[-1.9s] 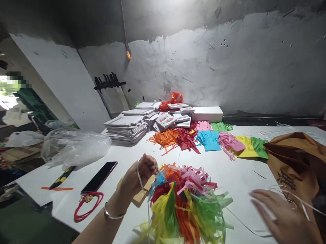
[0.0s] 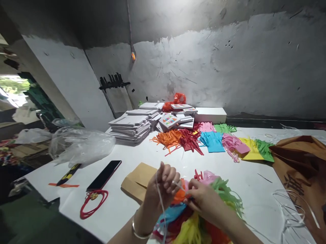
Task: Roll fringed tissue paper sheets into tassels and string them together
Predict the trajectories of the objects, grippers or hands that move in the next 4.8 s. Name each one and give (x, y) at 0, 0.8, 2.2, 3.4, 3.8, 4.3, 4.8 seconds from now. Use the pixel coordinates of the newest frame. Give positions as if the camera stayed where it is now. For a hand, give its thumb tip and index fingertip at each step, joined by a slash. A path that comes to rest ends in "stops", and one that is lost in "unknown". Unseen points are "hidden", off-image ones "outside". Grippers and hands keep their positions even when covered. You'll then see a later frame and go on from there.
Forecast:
multicolored tissue tassel garland on white string: (196, 210) (226, 208) (236, 212) (238, 209) (233, 219) (210, 209) (181, 185)
left hand: (163, 161)/(159, 180) (209, 196)/(214, 186) (207, 165)/(206, 171) (243, 231)/(241, 221) (232, 209)/(243, 205) (205, 178)/(205, 183) (188, 162)/(185, 167)
right hand: (189, 200)/(187, 199) (243, 193)/(243, 201) (255, 181)/(259, 188) (247, 218)/(242, 224) (253, 221)/(253, 236) (293, 211)/(289, 223) outside

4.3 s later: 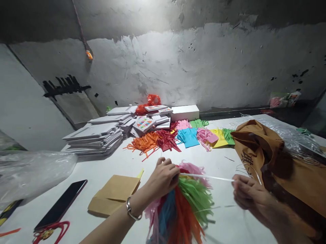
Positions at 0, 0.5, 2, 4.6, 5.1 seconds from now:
multicolored tissue tassel garland on white string: (179, 202) (151, 188) (187, 206) (196, 209) (168, 184)
left hand: (176, 174)/(177, 179) (158, 163)/(156, 169) (187, 219)/(184, 170) (194, 211)/(196, 202) unknown
right hand: (236, 181)/(236, 191) (265, 158)/(264, 161) (182, 198)/(186, 199) (192, 182)/(194, 188) unknown

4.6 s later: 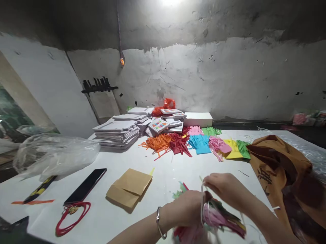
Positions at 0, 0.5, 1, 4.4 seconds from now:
multicolored tissue tassel garland on white string: (209, 216) (179, 186) (164, 171) (159, 178)

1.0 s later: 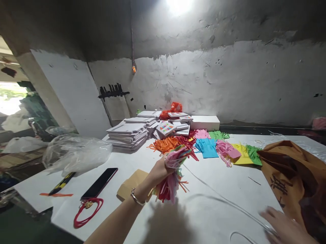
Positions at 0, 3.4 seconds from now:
multicolored tissue tassel garland on white string: (171, 173) (167, 179)
right hand: (263, 225)/(257, 215) (259, 220)/(249, 201)

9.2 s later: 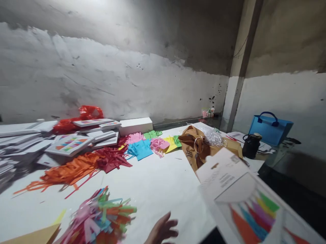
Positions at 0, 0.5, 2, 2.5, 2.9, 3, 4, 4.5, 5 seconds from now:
flat white tassel garland packaging box: hidden outside outside (145, 242) outside outside hidden hidden outside

